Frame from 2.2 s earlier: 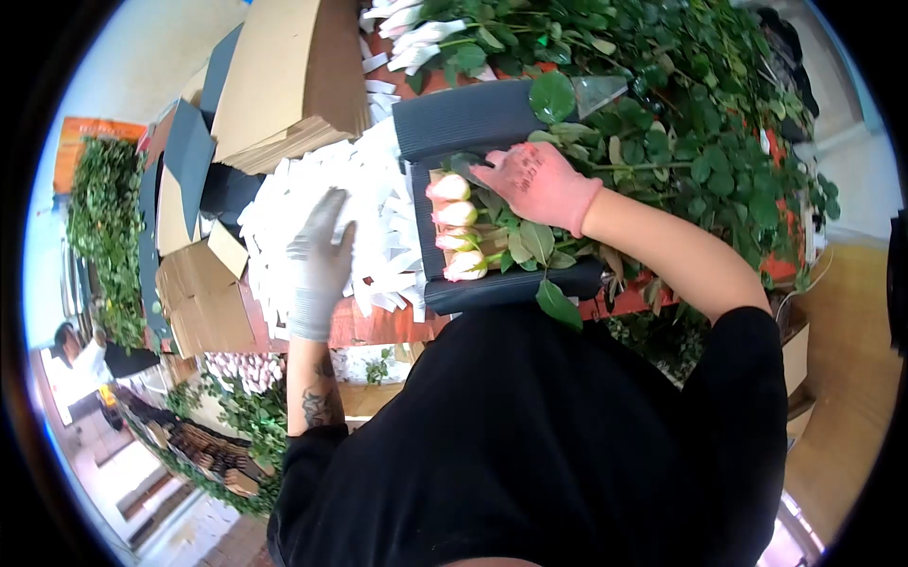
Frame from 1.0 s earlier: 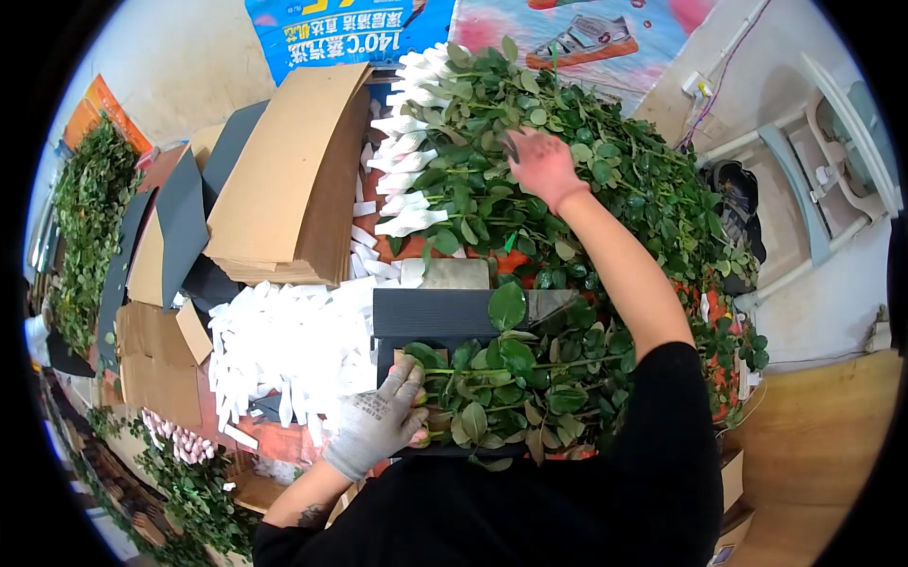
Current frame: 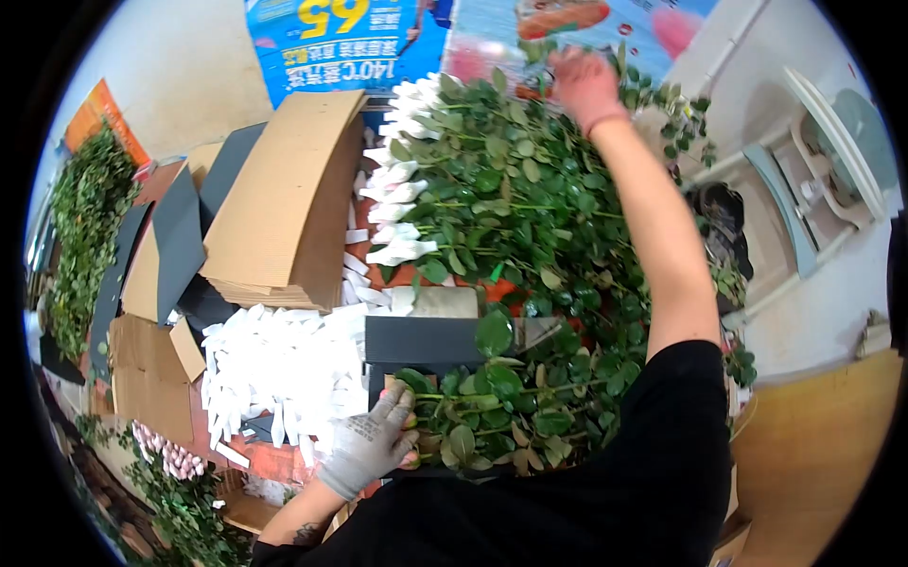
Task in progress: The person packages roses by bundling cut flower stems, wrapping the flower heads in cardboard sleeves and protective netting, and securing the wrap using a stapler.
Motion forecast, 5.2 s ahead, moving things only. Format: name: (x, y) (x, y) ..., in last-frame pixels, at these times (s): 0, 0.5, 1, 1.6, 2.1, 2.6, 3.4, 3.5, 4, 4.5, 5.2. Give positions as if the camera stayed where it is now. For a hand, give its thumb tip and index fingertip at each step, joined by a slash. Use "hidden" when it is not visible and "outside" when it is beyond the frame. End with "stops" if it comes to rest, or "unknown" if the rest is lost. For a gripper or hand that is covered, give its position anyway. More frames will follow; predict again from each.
single leafy pink rose: (596, 88) (538, 148) (824, 248) (520, 373) (529, 401) (508, 391) (500, 381) (502, 382) (499, 381) (494, 385) (483, 392)
white protective bud net: (482, 60) (404, 133) (401, 229) (405, 377) (400, 418) (405, 402) (396, 393) (395, 391) (396, 398) (394, 399) hidden
left hand: (414, 438)/(406, 395) (413, 439)/(406, 394) (416, 438)/(407, 396) (408, 442)/(412, 405) (395, 391)/(389, 375) (397, 467)/(398, 440) (406, 471)/(403, 442) (389, 449)/(392, 424) (376, 405)/(381, 394) (379, 400)/(377, 393) (411, 441)/(407, 401)
right hand: (558, 74)/(554, 68) (490, 134)/(486, 135) (857, 186)/(859, 165) (467, 392)/(459, 385) (500, 428)/(462, 413) (476, 413)/(454, 386) (444, 409)/(427, 388) (445, 408)/(427, 388) (441, 401)/(427, 384) (444, 400)/(430, 381) (445, 424)/(433, 397)

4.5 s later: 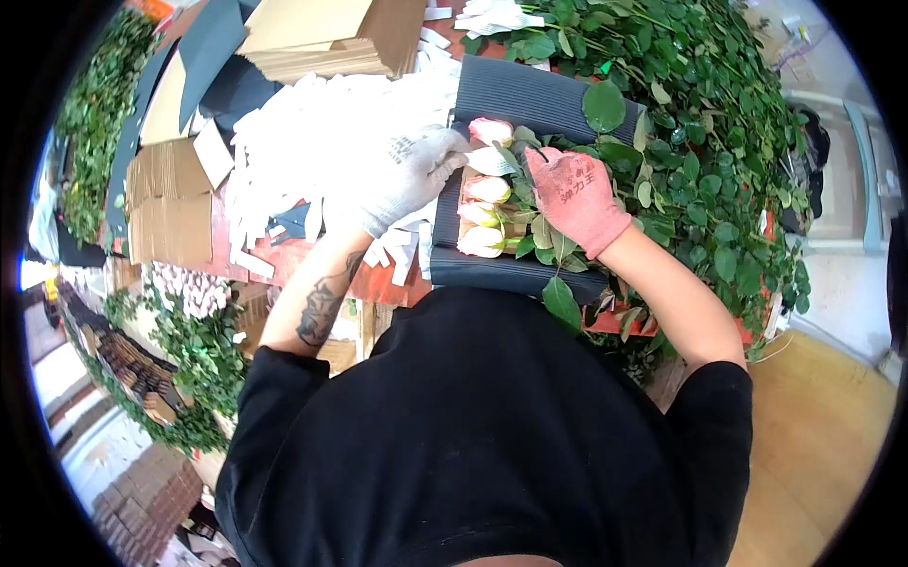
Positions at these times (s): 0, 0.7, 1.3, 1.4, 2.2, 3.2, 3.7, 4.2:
left hand: (464, 160)/(464, 150) (502, 215)/(505, 161) (496, 214)/(506, 161) (497, 214)/(508, 162) (501, 216)/(505, 162) (503, 215)/(508, 164) (501, 213)/(508, 164) (501, 207)/(506, 162)
right hand: (543, 177)/(529, 151) (541, 205)/(533, 169) (656, 215)/(653, 197) (657, 211)/(654, 196) (696, 223)/(699, 192) (712, 202)/(704, 186) (685, 204)/(683, 191) (700, 187)/(704, 158)

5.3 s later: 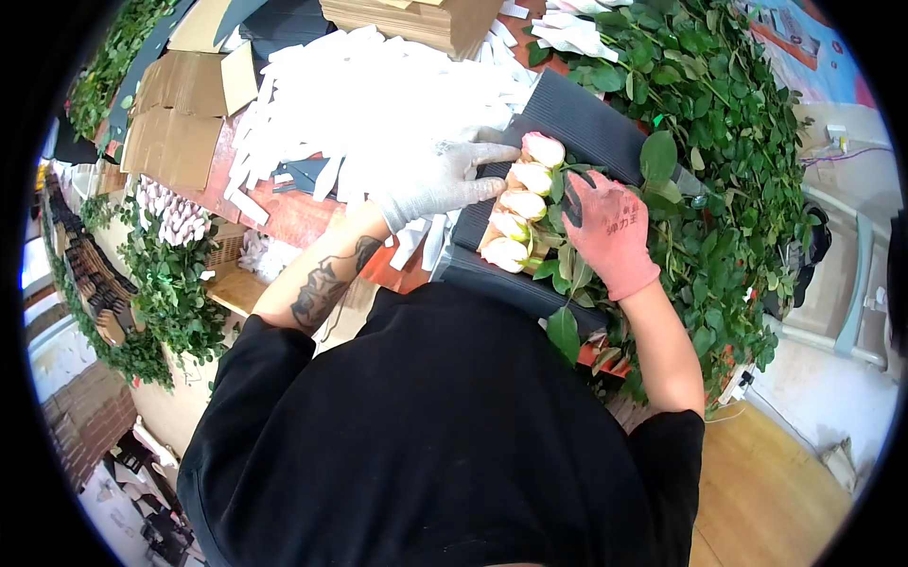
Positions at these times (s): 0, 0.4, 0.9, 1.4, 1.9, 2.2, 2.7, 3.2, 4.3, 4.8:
small brown cardboard piece: (238, 78) (238, 78) (238, 78) (238, 78) (238, 78) (238, 78) (238, 78) (235, 65) (340, 70) (523, 441)
small brown cardboard piece: hidden hidden hidden hidden hidden hidden hidden hidden (268, 114) (373, 337)
left hand: (501, 188)/(513, 153) (490, 193)/(515, 160) (529, 233)/(548, 202) (531, 173)/(561, 160) (527, 215)/(561, 161) (526, 203)/(555, 158) (524, 204)/(552, 174) (255, 76)/(222, 78) (229, 159)/(254, 78) (319, 377)/(392, 295)
right hand: (568, 213)/(571, 172) (567, 213)/(570, 176) (572, 196)/(575, 158) (581, 192)/(586, 169) (536, 283)/(546, 252) (534, 275)/(536, 248) (534, 285)/(540, 248) (558, 341)/(597, 293) (451, 289)/(469, 209) (540, 379)/(524, 316)

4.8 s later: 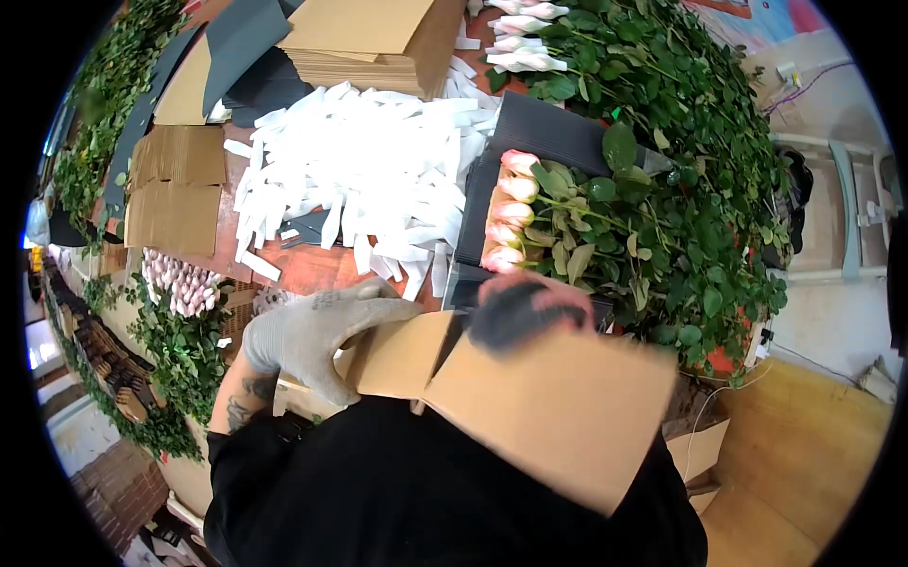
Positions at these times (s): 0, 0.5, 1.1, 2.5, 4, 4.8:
black corrugated wrapping sleeve: (546, 177) (546, 177) (546, 177) (546, 221) (537, 209) (536, 207)
small brown cardboard piece: (553, 408) (561, 215) (542, 219) hidden hidden hidden
small brown cardboard piece: (400, 356) (239, 150) stops
left hand: (357, 395)/(412, 308) (333, 176)/(329, 127) (524, 265)/(549, 216) (532, 225)/(535, 212) (504, 192)/(497, 186) (320, 257)/(324, 218)
right hand: (554, 345)/(528, 295) (583, 228)/(579, 228) (602, 124)/(609, 93) (627, 281)/(611, 253) (507, 228)/(521, 216) (512, 217)/(525, 205)

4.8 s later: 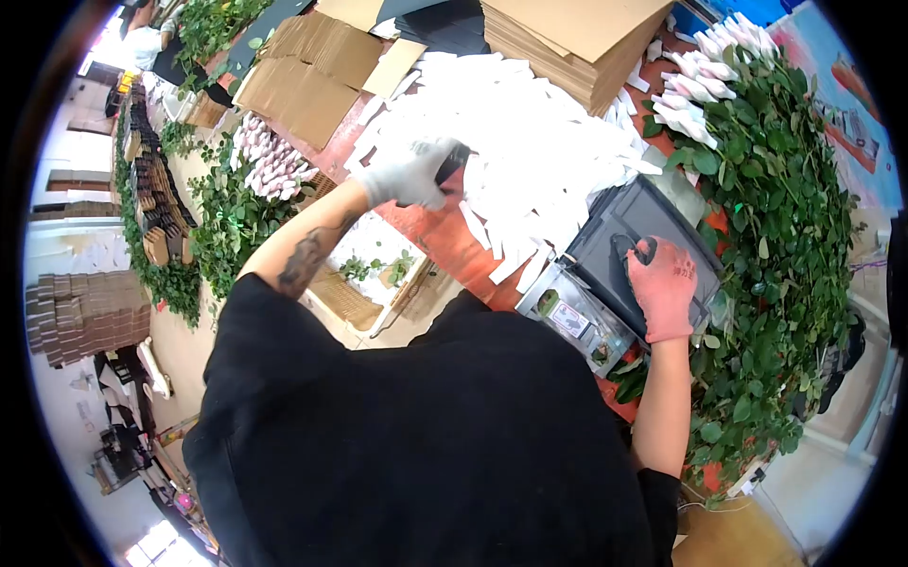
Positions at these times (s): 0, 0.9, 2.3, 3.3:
black stapler: (451, 164) (416, 198) (511, 199) (604, 126)
left hand: (443, 200)/(463, 168) (424, 235)/(412, 206) (496, 210)/(509, 215) (607, 139)/(618, 104)
right hand: (630, 252)/(644, 248) (638, 257)/(663, 230) (606, 275)/(636, 232) (648, 263)/(664, 234)

